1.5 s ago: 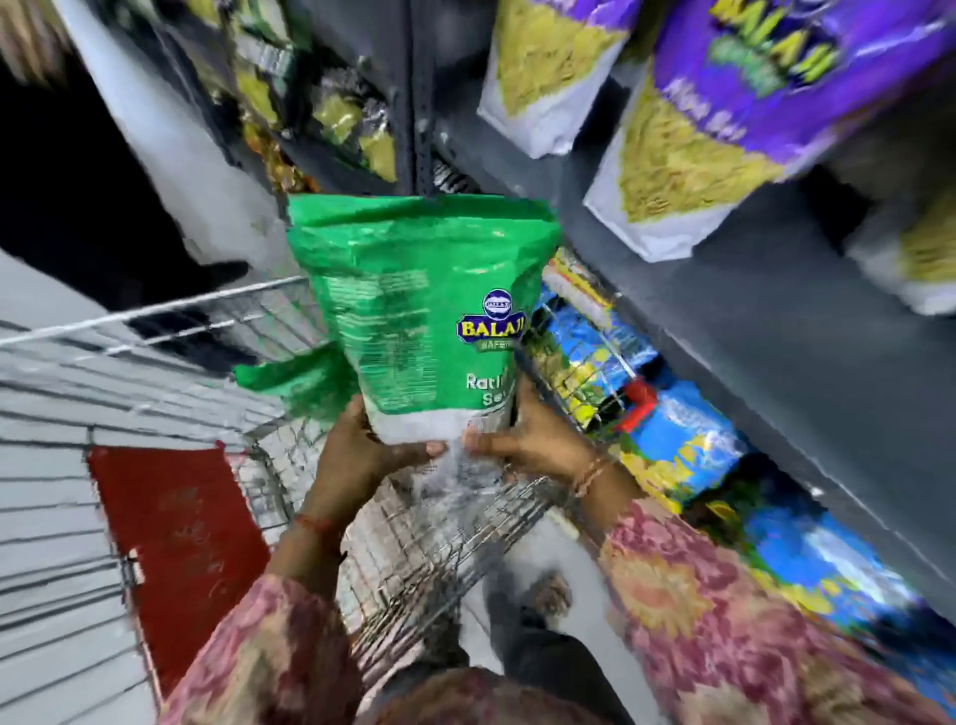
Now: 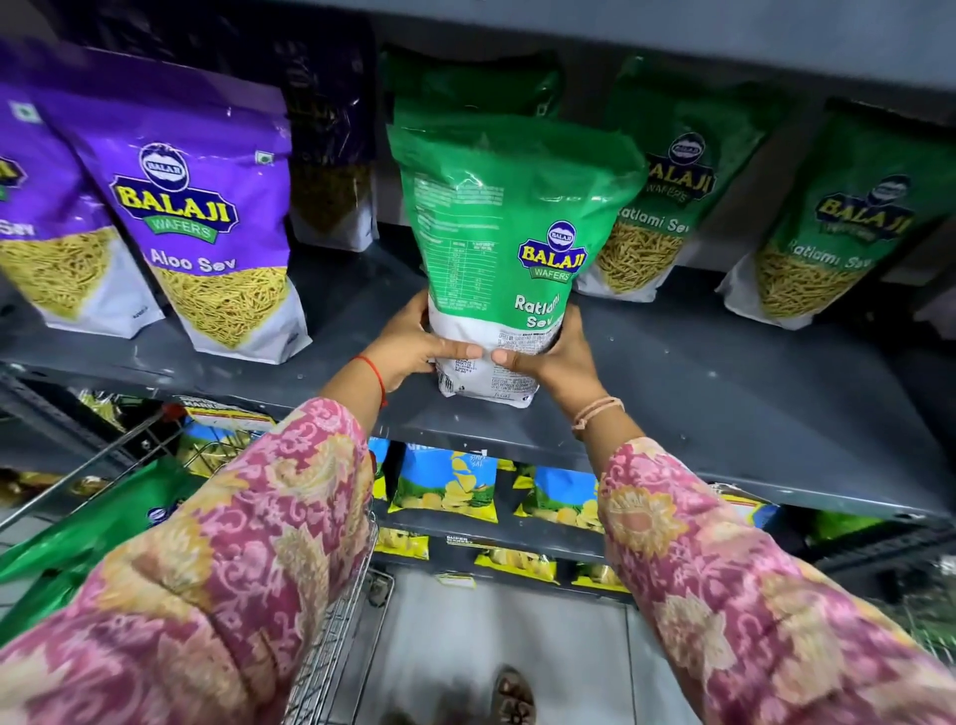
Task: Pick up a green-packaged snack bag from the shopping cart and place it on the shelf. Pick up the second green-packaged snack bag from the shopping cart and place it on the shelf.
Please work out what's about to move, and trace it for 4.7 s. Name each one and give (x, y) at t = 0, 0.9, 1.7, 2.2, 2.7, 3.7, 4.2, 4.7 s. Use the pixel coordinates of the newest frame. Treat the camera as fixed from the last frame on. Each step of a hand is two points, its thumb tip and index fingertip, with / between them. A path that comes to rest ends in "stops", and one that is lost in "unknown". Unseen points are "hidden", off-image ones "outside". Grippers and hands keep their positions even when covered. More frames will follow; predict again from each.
green Balaji Ratlami Sev bag: (36, 601) (36, 601) (36, 601) (36, 601) outside (185, 623) (748, 424) (743, 300)
left hand: (480, 353)/(462, 293) (434, 321)/(445, 325) (361, 409)/(339, 401) (162, 684)/outside (132, 697)/(97, 703) (315, 609)/(228, 579) (695, 548)/(606, 450) (687, 392)/(644, 321)
right hand: (490, 356)/(538, 309) (527, 393)/(535, 348) (434, 484)/(465, 443) (201, 645)/(196, 578) (140, 666)/(155, 615) (330, 587)/(333, 537) (670, 523)/(699, 476) (707, 391)/(734, 366)

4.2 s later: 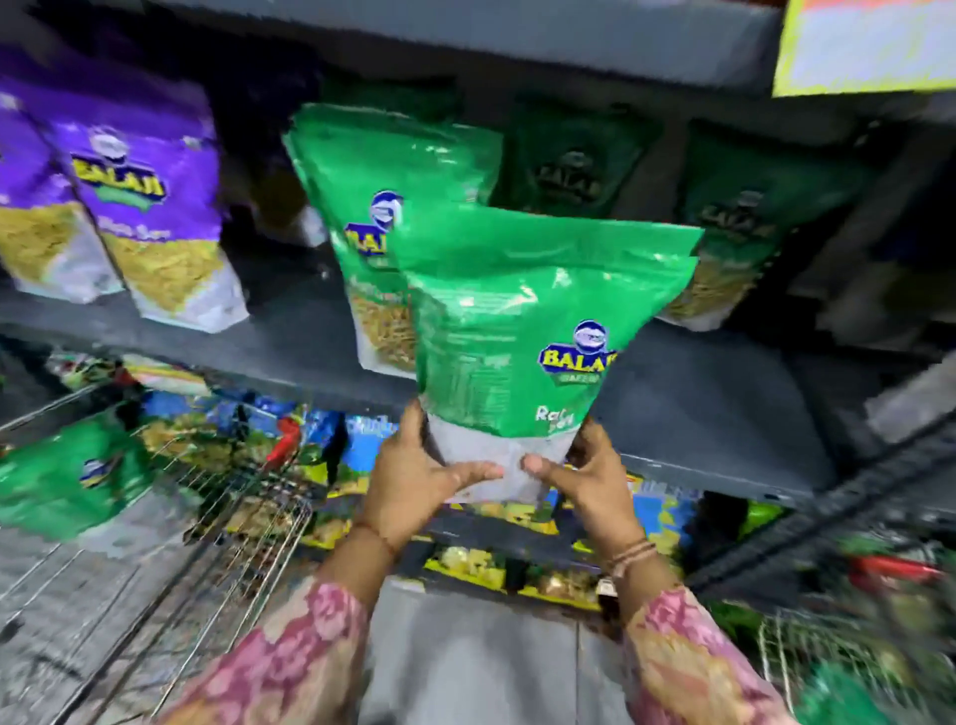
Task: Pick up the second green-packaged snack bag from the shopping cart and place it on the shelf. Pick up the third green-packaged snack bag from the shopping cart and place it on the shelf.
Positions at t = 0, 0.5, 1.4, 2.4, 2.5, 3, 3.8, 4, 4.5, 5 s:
green Balaji Ratlami Sev bag: (520, 347) (593, 275) (601, 275) (589, 273) stops
green Balaji Ratlami Sev bag: (90, 486) (90, 486) (90, 486) (90, 486) (90, 486) (90, 486) (116, 500) (96, 493) (49, 423) (316, 379)
left hand: (505, 473)/(452, 394) (559, 364)/(531, 303) (575, 383)/(555, 385) (533, 377)/(503, 359) (491, 386)/(475, 375) (71, 495)/(16, 510) (130, 546)/(82, 553) (116, 538)/(72, 540) (40, 489)/(23, 487) (289, 496)/(261, 442)
right hand: (517, 469)/(543, 427) (579, 365)/(606, 344) (547, 384)/(600, 369) (595, 394)/(645, 374) (562, 433)/(600, 417) (114, 453)/(166, 425) (166, 525)/(179, 482) (152, 520)/(161, 487) (126, 491)/(130, 466) (358, 511)/(372, 461)

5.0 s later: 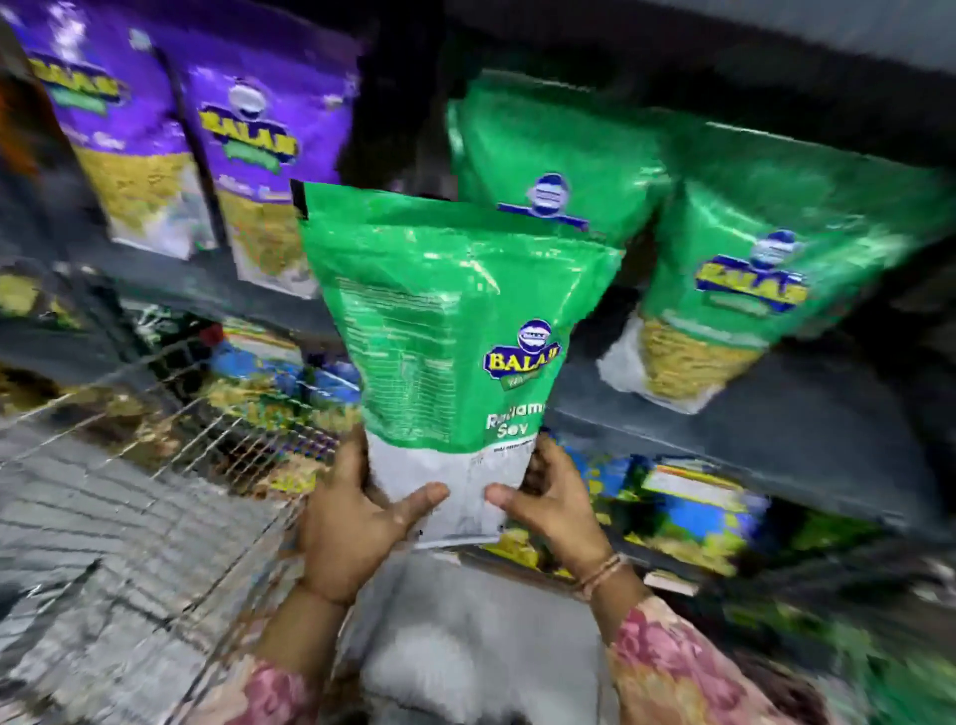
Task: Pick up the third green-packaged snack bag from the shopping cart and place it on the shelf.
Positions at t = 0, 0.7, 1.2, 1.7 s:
green Balaji Ratlami Sev bag: (453, 366) (943, 356) (900, 337) (912, 358)
left hand: (444, 488)/(392, 425) (862, 452)/(826, 378) (869, 427)/(808, 375) (805, 381)/(777, 384)
right hand: (482, 501)/(499, 453) (906, 471)/(921, 440) (852, 459)/(934, 441) (857, 471)/(893, 441)

